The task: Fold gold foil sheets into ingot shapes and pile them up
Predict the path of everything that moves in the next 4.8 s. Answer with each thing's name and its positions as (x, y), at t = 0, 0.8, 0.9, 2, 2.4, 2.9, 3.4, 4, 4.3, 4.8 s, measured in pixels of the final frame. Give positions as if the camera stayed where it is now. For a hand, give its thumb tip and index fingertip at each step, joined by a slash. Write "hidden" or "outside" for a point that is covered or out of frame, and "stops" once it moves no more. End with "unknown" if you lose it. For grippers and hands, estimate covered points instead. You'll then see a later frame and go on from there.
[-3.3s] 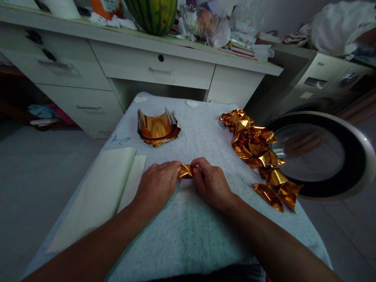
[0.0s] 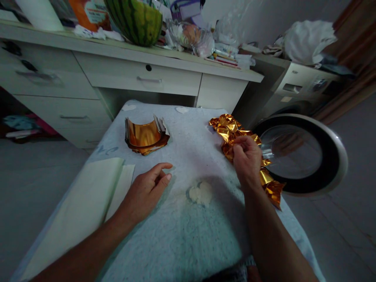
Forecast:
left hand: (171, 175)/(174, 169) (172, 179)/(175, 173) (172, 179)/(175, 174) (170, 178)/(175, 176) (163, 172)/(168, 170) (153, 169)/(149, 159) (148, 168)/(142, 156) stops
right hand: (235, 147)/(234, 144) (225, 148)/(226, 140) (220, 150)/(220, 143) (197, 164)/(192, 163) (194, 166)/(190, 166) (174, 152)/(173, 154) (157, 152)/(149, 145) (155, 151)/(152, 147) (157, 151)/(157, 151) (158, 151)/(155, 147)

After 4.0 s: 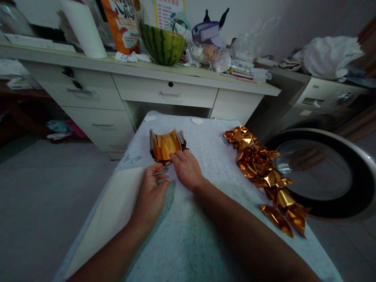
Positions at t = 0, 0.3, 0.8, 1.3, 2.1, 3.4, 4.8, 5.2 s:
gold foil sheet: (166, 144) (165, 144) (165, 145) (167, 147) (178, 175) (195, 174) (195, 187) (194, 187)
left hand: (168, 179)/(162, 167) (168, 178)/(162, 167) (168, 179)/(162, 166) (169, 178)/(163, 167) (160, 169)/(158, 166) (175, 178)/(175, 175) (186, 190)/(189, 181) (187, 186)/(178, 169)
right hand: (174, 162)/(170, 157) (175, 162)/(174, 161) (176, 162)/(173, 157) (175, 161)/(174, 162) (192, 191)/(192, 193) (215, 164)/(214, 172) (203, 180)/(205, 182) (205, 179)/(209, 179)

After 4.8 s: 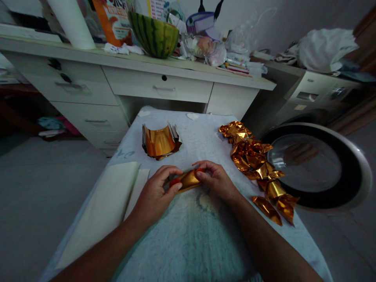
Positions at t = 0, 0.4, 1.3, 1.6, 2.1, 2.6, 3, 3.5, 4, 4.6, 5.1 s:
gold foil sheet: (188, 180) (187, 180) (188, 183) (188, 184) (188, 184) (188, 184) (188, 184) (187, 186) (185, 187) stops
left hand: (179, 183)/(182, 174) (179, 179)/(172, 163) (178, 175)/(177, 179) (177, 174)/(176, 178) (177, 174)/(177, 178) (177, 175)/(176, 179) (177, 175)/(177, 180) (176, 178)/(175, 182) (172, 183)/(173, 187) (172, 182)/(176, 181) (174, 184)/(180, 187)
right hand: (196, 173)/(198, 175) (197, 172)/(202, 173) (197, 173)/(201, 176) (198, 173)/(201, 177) (198, 173)/(201, 178) (198, 173)/(201, 177) (198, 173)/(200, 178) (196, 176)/(199, 181) (197, 178)/(199, 182) (198, 178)/(198, 178) (196, 182)/(191, 188)

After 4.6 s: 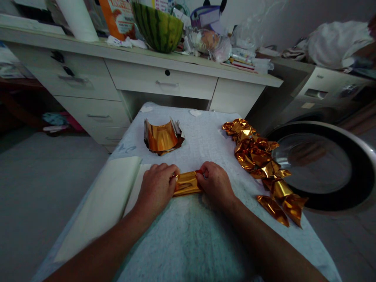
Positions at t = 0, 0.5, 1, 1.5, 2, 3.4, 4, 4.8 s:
left hand: (174, 179)/(178, 177) (176, 180)/(182, 184) (180, 189)/(182, 183) (183, 193)/(182, 183) (176, 193)/(181, 183) (172, 198)/(182, 183) stops
right hand: (200, 175)/(201, 175) (198, 179)/(194, 185) (192, 183)/(192, 181) (184, 187)/(191, 180) (176, 193)/(191, 183) (185, 195)/(190, 181) (202, 193)/(200, 161) (178, 198)/(185, 164)

